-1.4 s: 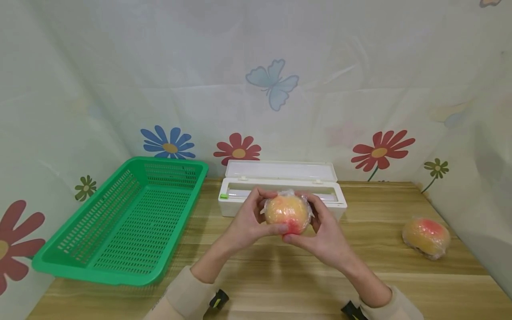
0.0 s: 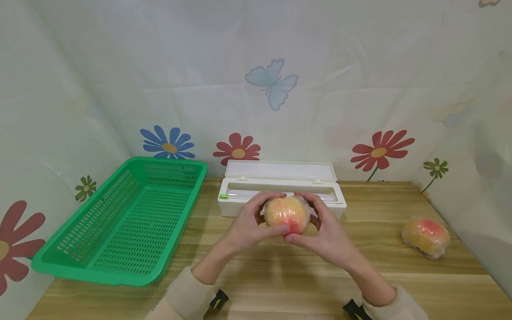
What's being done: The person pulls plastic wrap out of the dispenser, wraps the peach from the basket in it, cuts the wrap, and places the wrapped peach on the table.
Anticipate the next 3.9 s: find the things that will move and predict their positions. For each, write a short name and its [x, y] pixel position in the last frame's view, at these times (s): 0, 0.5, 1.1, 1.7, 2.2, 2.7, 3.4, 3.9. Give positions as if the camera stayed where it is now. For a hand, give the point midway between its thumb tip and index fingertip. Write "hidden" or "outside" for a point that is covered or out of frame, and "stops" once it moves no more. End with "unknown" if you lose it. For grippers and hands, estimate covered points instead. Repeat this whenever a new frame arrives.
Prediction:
plastic-wrapped peach: [286, 214] [287, 212] [288, 213] [286, 215] [291, 227] [315, 236] [377, 250] [418, 261]
left hand: [291, 209] [290, 204] [289, 202] [285, 204] [291, 215] [286, 223] [262, 224] [258, 224]
right hand: [293, 213] [294, 209] [295, 205] [289, 213] [290, 226] [314, 233] [376, 245] [416, 250]

